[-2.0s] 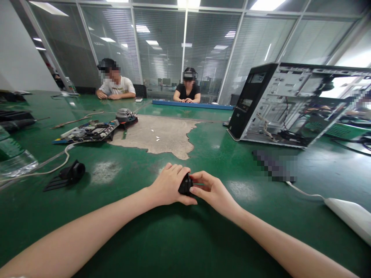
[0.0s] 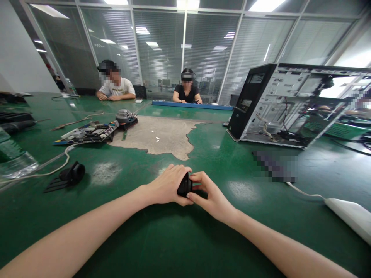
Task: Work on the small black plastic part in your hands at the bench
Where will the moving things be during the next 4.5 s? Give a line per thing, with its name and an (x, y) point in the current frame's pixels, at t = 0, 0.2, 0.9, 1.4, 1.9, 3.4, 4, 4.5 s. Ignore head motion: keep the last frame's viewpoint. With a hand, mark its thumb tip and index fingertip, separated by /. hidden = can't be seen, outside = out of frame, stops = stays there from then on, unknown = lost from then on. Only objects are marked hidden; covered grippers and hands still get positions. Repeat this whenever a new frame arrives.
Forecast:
left hand: (190, 202)/(193, 175) (191, 204)/(192, 174) (194, 201)/(192, 173) (188, 181)/(185, 175) (182, 199)/(190, 178) (190, 185)/(189, 175) stops

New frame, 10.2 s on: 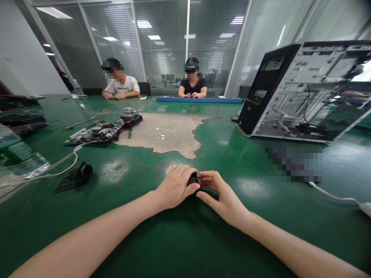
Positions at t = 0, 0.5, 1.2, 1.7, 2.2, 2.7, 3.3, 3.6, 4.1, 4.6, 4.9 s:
right hand: (199, 194)/(197, 180) (199, 196)/(197, 182) (200, 198)/(198, 186) (202, 198)/(200, 190) (203, 197)/(201, 190) (202, 196)/(200, 191) (201, 195)/(199, 188) (200, 197)/(197, 185) (199, 195)/(196, 182) (200, 193)/(197, 182) (201, 196)/(197, 188)

